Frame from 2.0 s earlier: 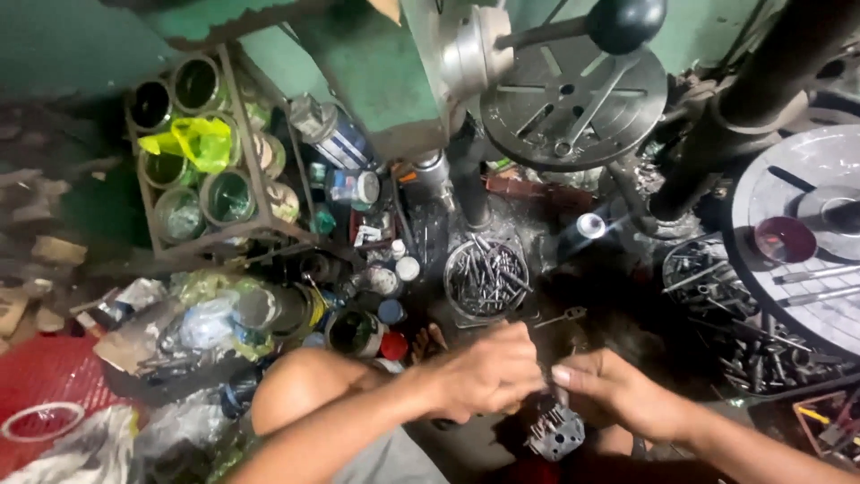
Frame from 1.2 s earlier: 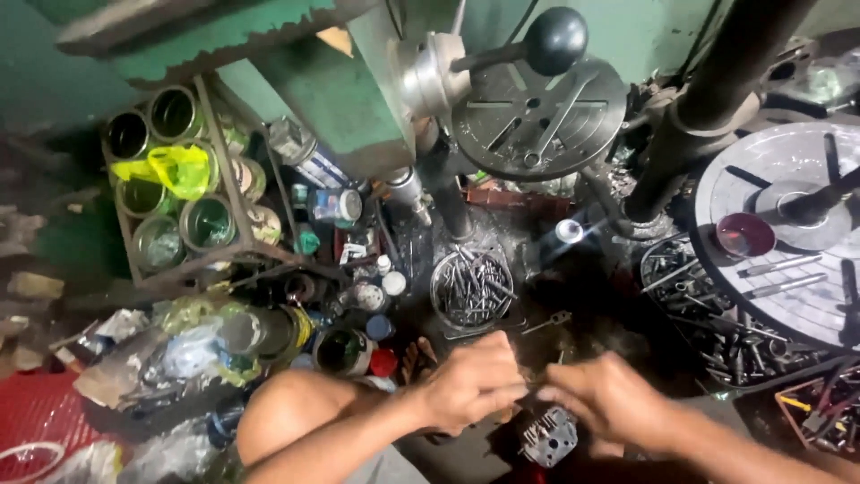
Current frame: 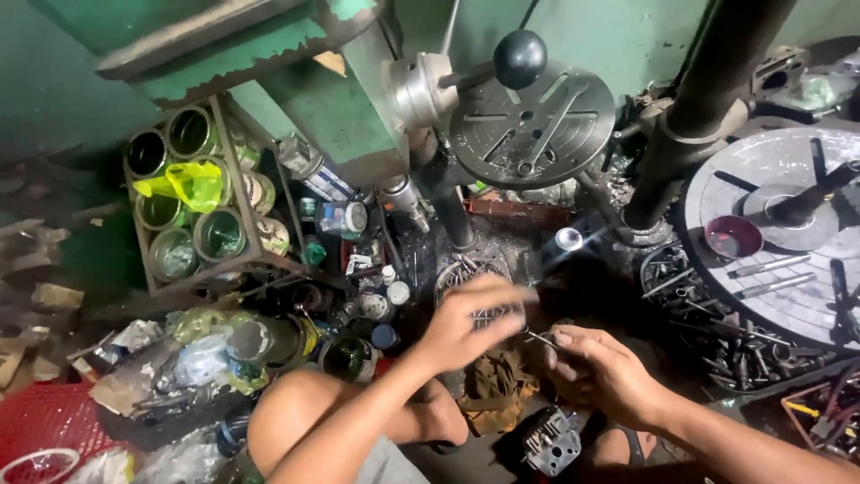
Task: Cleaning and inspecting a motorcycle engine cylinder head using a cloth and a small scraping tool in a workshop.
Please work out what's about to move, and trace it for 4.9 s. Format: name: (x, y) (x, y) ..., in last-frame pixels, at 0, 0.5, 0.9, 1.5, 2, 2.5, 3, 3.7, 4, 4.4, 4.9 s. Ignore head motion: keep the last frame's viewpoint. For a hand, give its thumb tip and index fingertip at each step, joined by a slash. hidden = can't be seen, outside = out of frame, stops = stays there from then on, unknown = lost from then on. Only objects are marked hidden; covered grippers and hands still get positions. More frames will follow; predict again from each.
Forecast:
finned metal cylinder head: (551, 442) (551, 442) (551, 442) (551, 442) (551, 442) (560, 430) (560, 441) (567, 436) (564, 423) (563, 374) (514, 338)
thin steel engine valve: (542, 339) (521, 322) (526, 326) (522, 311) (531, 306) (569, 300) (591, 290) (585, 305) (578, 312) (571, 320) (559, 323)
left hand: (521, 318)/(531, 291) (507, 330)/(502, 321) (521, 348)/(517, 345) (484, 313)/(481, 308) (500, 402)/(516, 365) (570, 454)/(539, 402) (538, 419)/(552, 424) (547, 412)/(560, 422) (555, 405)/(566, 423) (563, 370)/(540, 355) (532, 357)/(498, 321)
right hand: (555, 338)/(555, 368) (559, 323)/(516, 306) (547, 332)/(523, 318) (548, 322)/(546, 307) (558, 306)/(554, 294) (584, 287)/(591, 287) (601, 286)/(601, 293) (592, 305)/(594, 318) (576, 307)/(585, 317) (572, 365)/(572, 354) (544, 383)/(546, 354)

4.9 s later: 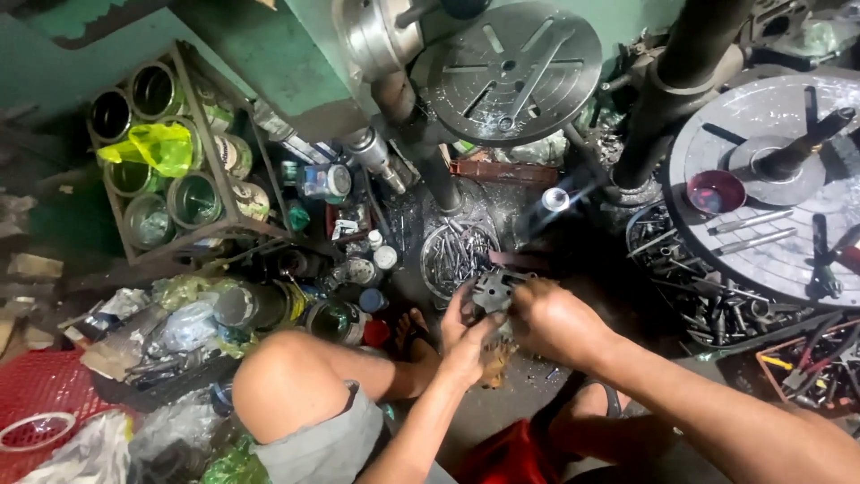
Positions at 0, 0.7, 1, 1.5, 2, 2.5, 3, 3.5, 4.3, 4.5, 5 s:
finned metal cylinder head: (492, 296) (525, 362) (524, 372) (501, 373) (476, 356) stops
thin steel engine valve: (530, 278) (501, 282) (493, 283) (467, 295) (465, 296) (487, 299) (471, 284) (424, 261) (345, 224) stops
tan plastic oil bottle: hidden hidden hidden hidden hidden hidden (356, 154) (340, 192) (244, 187) (249, 183) (261, 180)
left hand: (506, 313)/(475, 279) (531, 362)/(513, 329) (530, 379)/(515, 340) (492, 363)/(490, 328) (479, 285)/(473, 273) (385, 267)/(388, 252) (364, 175)/(351, 139) (343, 206)/(332, 185) (254, 192)/(229, 172) (263, 190)/(239, 169) (269, 185)/(251, 170)
right hand: (517, 338)/(521, 310) (516, 346)/(517, 327) (510, 350)/(512, 327) (483, 309)/(489, 296) (477, 314)/(483, 298) (505, 292)/(510, 295) (485, 280)/(481, 280) (424, 257)/(428, 260) (338, 230)/(342, 217) stops

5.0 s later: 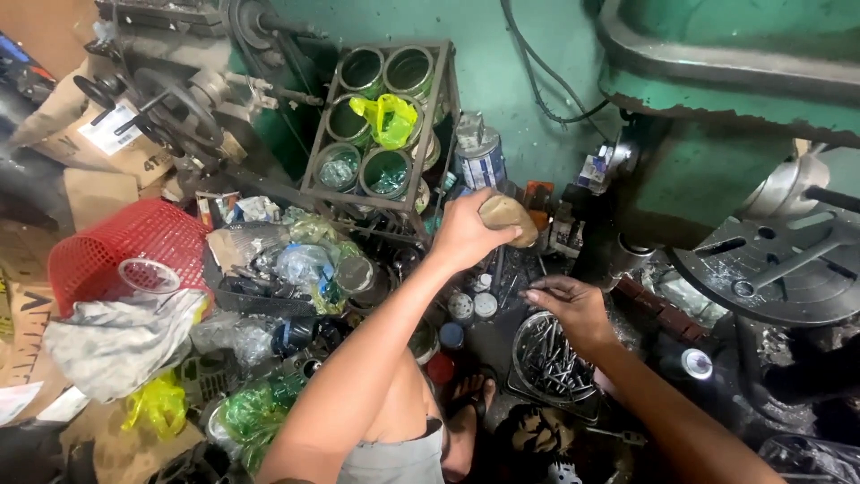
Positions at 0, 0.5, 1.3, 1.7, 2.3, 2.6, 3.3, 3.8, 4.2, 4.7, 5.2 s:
finned metal cylinder head: (563, 475) (563, 475) (563, 475) (563, 475) (563, 475) (563, 475) (563, 475) (563, 475) (563, 475) outside outside
thin steel engine valve: (532, 292) (530, 292) (530, 292) (530, 291) (530, 291) (538, 282) (542, 287) (550, 290) (611, 312) (717, 350) outside
tan plastic oil bottle: (508, 221) (507, 220) (506, 220) (504, 221) (500, 219) (498, 220) (504, 220) (507, 222) (570, 245) stops
left hand: (516, 231)/(501, 206) (513, 229)/(499, 207) (512, 226)/(497, 201) (511, 227)/(497, 210) (511, 226)/(492, 214) (504, 227)/(488, 216) (511, 227)/(494, 215) (517, 230)/(505, 207) (565, 290)/(564, 254) outside outside
right hand: (525, 292)/(530, 283) (525, 293)/(529, 283) (525, 292)/(530, 282) (524, 292)/(529, 281) (525, 290)/(530, 280) (535, 281)/(541, 272) (541, 287)/(546, 277) (546, 290)/(551, 281) (619, 336)/(631, 329) (754, 384)/(759, 378) (847, 442)/(834, 416)

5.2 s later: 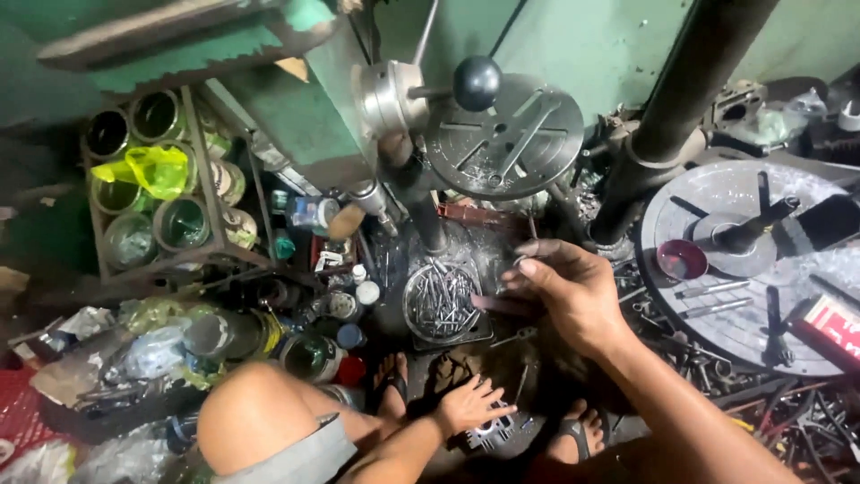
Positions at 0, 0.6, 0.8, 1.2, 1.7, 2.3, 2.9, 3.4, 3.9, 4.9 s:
finned metal cylinder head: (489, 426) (473, 380) (437, 345) (416, 324) (418, 325) (408, 331) (415, 332) (414, 326) (410, 325) (406, 326)
thin steel engine valve: (533, 233) (529, 281) (487, 330) (438, 336) (434, 329) (431, 318) (424, 329) (429, 308) (435, 289) (422, 292)
left hand: (480, 429)/(516, 408) (448, 425)/(478, 334) (429, 392)/(432, 300) (424, 378)/(405, 282) (428, 369)/(408, 292) (421, 368)/(410, 300) (422, 381)/(409, 295) (424, 373)/(403, 284) stops
right hand: (524, 267)/(519, 253) (511, 333)/(505, 323) (480, 377)/(474, 370) (433, 377)/(428, 373) (434, 369)/(427, 364) (427, 366)/(423, 359) (429, 374)/(424, 369) (427, 362)/(419, 349) (418, 329)/(416, 325) (413, 345)/(411, 332)

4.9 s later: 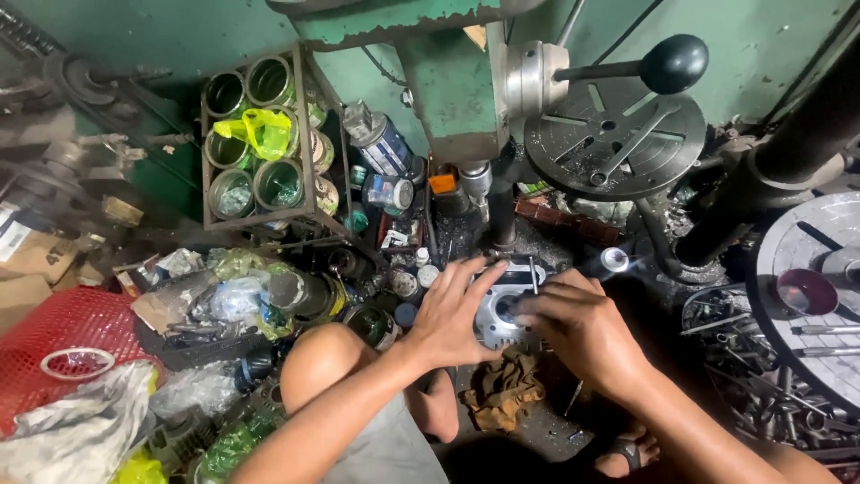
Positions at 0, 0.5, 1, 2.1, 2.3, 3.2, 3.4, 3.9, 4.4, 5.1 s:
finned metal cylinder head: (508, 307) (516, 310) (500, 289) (501, 297) (508, 308) (515, 324) (512, 329) (584, 366) (729, 376) (717, 381)
thin steel engine valve: (533, 276) (552, 253) (511, 344) hidden hidden hidden hidden hidden hidden hidden
left hand: (505, 352)/(503, 262) (504, 351)/(510, 265) (493, 343)/(481, 246) (460, 323)/(502, 270) (489, 341)/(514, 280) (490, 365)/(516, 284) (488, 373)/(509, 281) (533, 376)/(599, 313) (716, 398)/(766, 371) (756, 397)/(834, 362)
right hand: (517, 326)/(516, 313) (517, 316)/(546, 290) (531, 338)/(522, 317) (509, 326)/(505, 321) (511, 334)/(509, 326) (513, 331)/(546, 301) (535, 317)/(557, 295) (630, 357)/(583, 336) (723, 397)/(708, 366) (737, 399)/(722, 372)

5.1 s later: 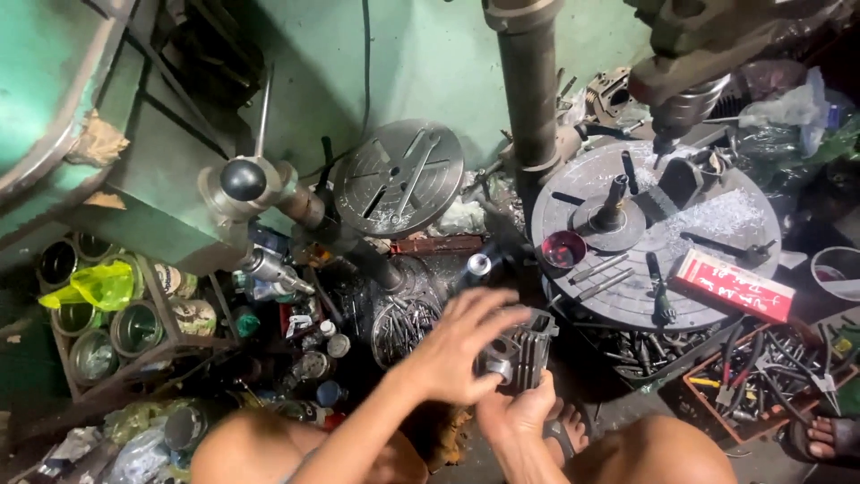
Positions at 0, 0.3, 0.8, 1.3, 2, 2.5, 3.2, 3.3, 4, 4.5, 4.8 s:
finned metal cylinder head: (517, 352) (510, 354) (504, 356) (503, 356) (488, 352) (478, 357) (483, 361) (481, 361) (485, 349) (458, 384) (477, 366)
left hand: (503, 364)/(531, 314) (571, 273)/(559, 243) (567, 268)/(552, 248) (559, 262)/(550, 251) (492, 288)/(508, 261) (455, 355)/(465, 337) (448, 369)/(457, 322) (448, 379)/(461, 328) (406, 325)/(436, 303) (411, 341)/(441, 331) (469, 413)/(459, 348)
right hand: (535, 361)/(520, 343) (530, 363)/(518, 343) (524, 363)/(514, 345) (524, 363)/(515, 347) (519, 363)/(500, 349) (510, 366)/(484, 352) (508, 369)/(481, 355) (508, 369)/(480, 354) (494, 371)/(523, 336) (501, 354)/(451, 346) (540, 349)/(498, 334)

